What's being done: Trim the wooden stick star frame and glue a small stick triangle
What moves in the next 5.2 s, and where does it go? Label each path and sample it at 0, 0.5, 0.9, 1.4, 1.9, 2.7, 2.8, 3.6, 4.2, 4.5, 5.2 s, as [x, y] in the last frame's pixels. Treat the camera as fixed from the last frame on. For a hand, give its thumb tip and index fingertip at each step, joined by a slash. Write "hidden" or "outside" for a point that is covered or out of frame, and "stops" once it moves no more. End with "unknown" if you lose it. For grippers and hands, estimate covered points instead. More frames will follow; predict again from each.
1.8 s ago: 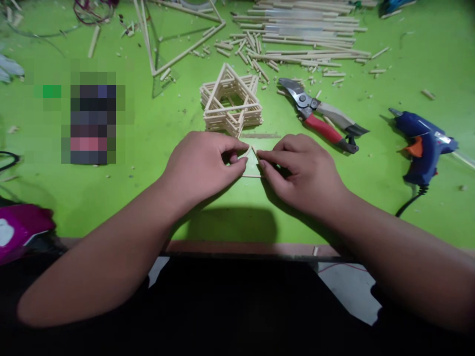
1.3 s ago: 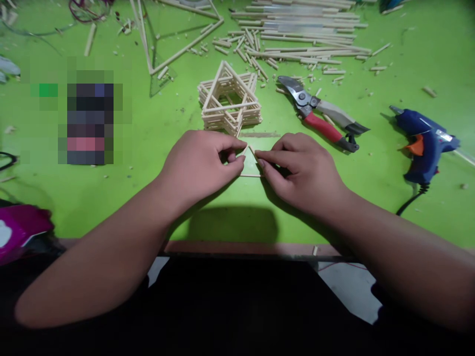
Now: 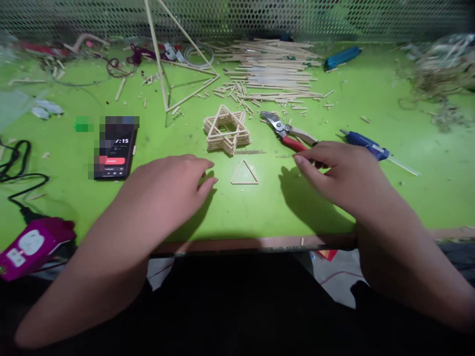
blue hot glue gun: [367, 146] [367, 146] [367, 146] [367, 146] [367, 146] [367, 146] [367, 146] [371, 150] [431, 135] [361, 135] [283, 172]
left hand: [211, 177]/[212, 173] [222, 174]/[233, 166] [224, 176]/[239, 165] [224, 178]/[239, 165] [221, 181]/[239, 167] [221, 181]/[238, 166] [221, 180]/[237, 166] [215, 172]/[232, 169] [219, 180]/[236, 172] [224, 183]/[239, 171] [230, 187]/[242, 171]
right hand: [298, 161]/[296, 168] [260, 174]/[250, 169] [257, 175]/[247, 169] [257, 175]/[247, 170] [263, 176]/[247, 170] [266, 177]/[248, 170] [266, 177]/[248, 169] [358, 163]/[370, 173] [376, 163]/[375, 165] [322, 151]/[330, 178] [271, 184]/[284, 193]

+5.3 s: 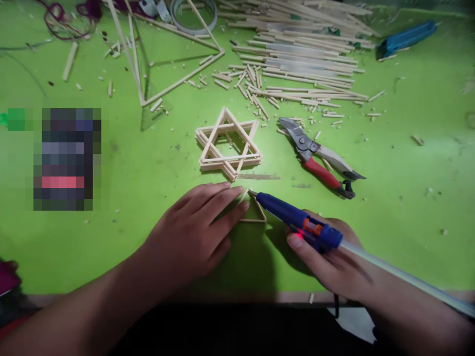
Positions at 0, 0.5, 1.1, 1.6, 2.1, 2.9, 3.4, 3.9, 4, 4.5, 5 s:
blue hot glue gun: [304, 223] [302, 224] [301, 224] [301, 223] [301, 224] [315, 214] [305, 215] [333, 208] [350, 199] [410, 178] [398, 186]
right hand: [285, 236]/[300, 246] [284, 235]/[300, 244] [284, 235]/[300, 244] [284, 234]/[301, 245] [282, 233]/[300, 245] [294, 228]/[295, 244] [289, 227]/[292, 241] [302, 225]/[309, 239] [309, 220]/[330, 239] [393, 189]/[388, 210] [281, 219]/[268, 212]

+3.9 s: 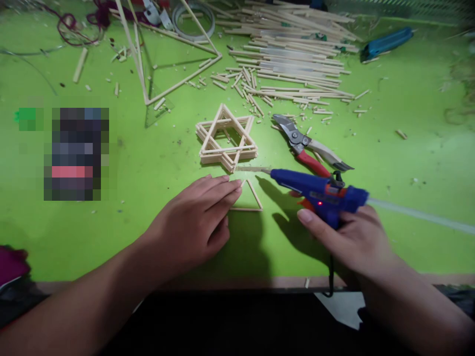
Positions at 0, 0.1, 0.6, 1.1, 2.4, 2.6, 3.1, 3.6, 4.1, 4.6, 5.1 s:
blue hot glue gun: [323, 193] [338, 184] [397, 169] [383, 174] stops
left hand: [225, 217]/[245, 192] [225, 216]/[245, 191] [227, 214]/[239, 189] [231, 218]/[242, 191] [235, 221]/[241, 189] [234, 222]/[240, 189] [235, 223]/[241, 187] [216, 206]/[220, 200] [228, 206]/[227, 203] [228, 204]/[224, 205] [205, 173]/[203, 175]
right hand: [295, 210]/[303, 225] [301, 205]/[322, 224] [381, 179]/[378, 200] [275, 204]/[263, 199] [259, 201]/[250, 195] [260, 202]/[251, 196] [273, 202]/[251, 192] [280, 198]/[259, 191] [278, 200]/[257, 196] stops

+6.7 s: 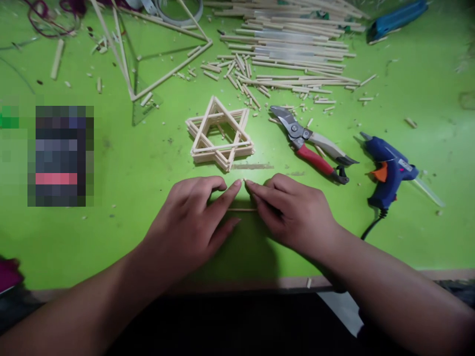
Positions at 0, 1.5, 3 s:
left hand: [230, 218]/[240, 185] [238, 218]/[238, 186] [242, 222]/[239, 186]

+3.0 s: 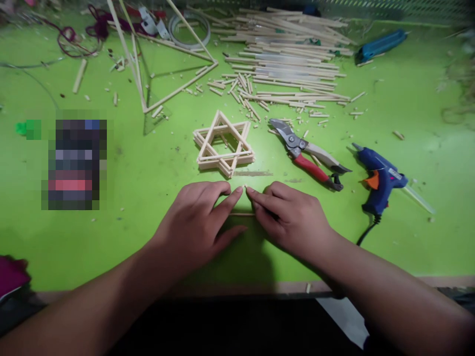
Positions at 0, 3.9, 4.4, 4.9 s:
purple string: [85, 35] outside hidden hidden
small wooden stick triangle: [244, 204] [248, 229] stops
left hand: [244, 226]/[241, 191] outside [63, 312]/[82, 281] outside/[322, 289]

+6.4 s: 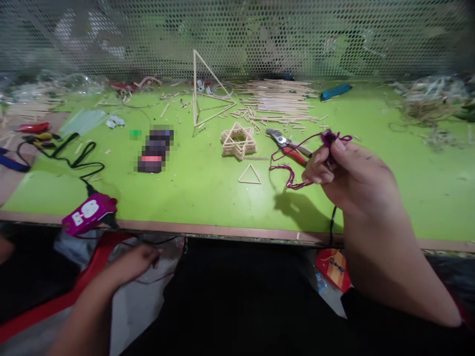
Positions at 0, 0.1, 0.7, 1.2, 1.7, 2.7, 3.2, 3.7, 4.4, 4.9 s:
purple string: [327, 143] [319, 143] [306, 143] [268, 162] [203, 106] [211, 120] [215, 127] [206, 118] [209, 125] [230, 114]
left hand: [162, 258]/[157, 270] [161, 271]/[166, 278] [210, 155]/[217, 162] [267, 161]/[262, 155] [201, 98]/[197, 104] [199, 118]/[192, 136] [211, 115]/[219, 134] [201, 109]/[206, 128] [206, 112]/[207, 135] [197, 101]/[200, 130]
right hand: [331, 142]/[319, 159] [325, 143]/[314, 158] [313, 135]/[294, 155] [264, 173]/[265, 187] [338, 105]/[342, 75] unknown

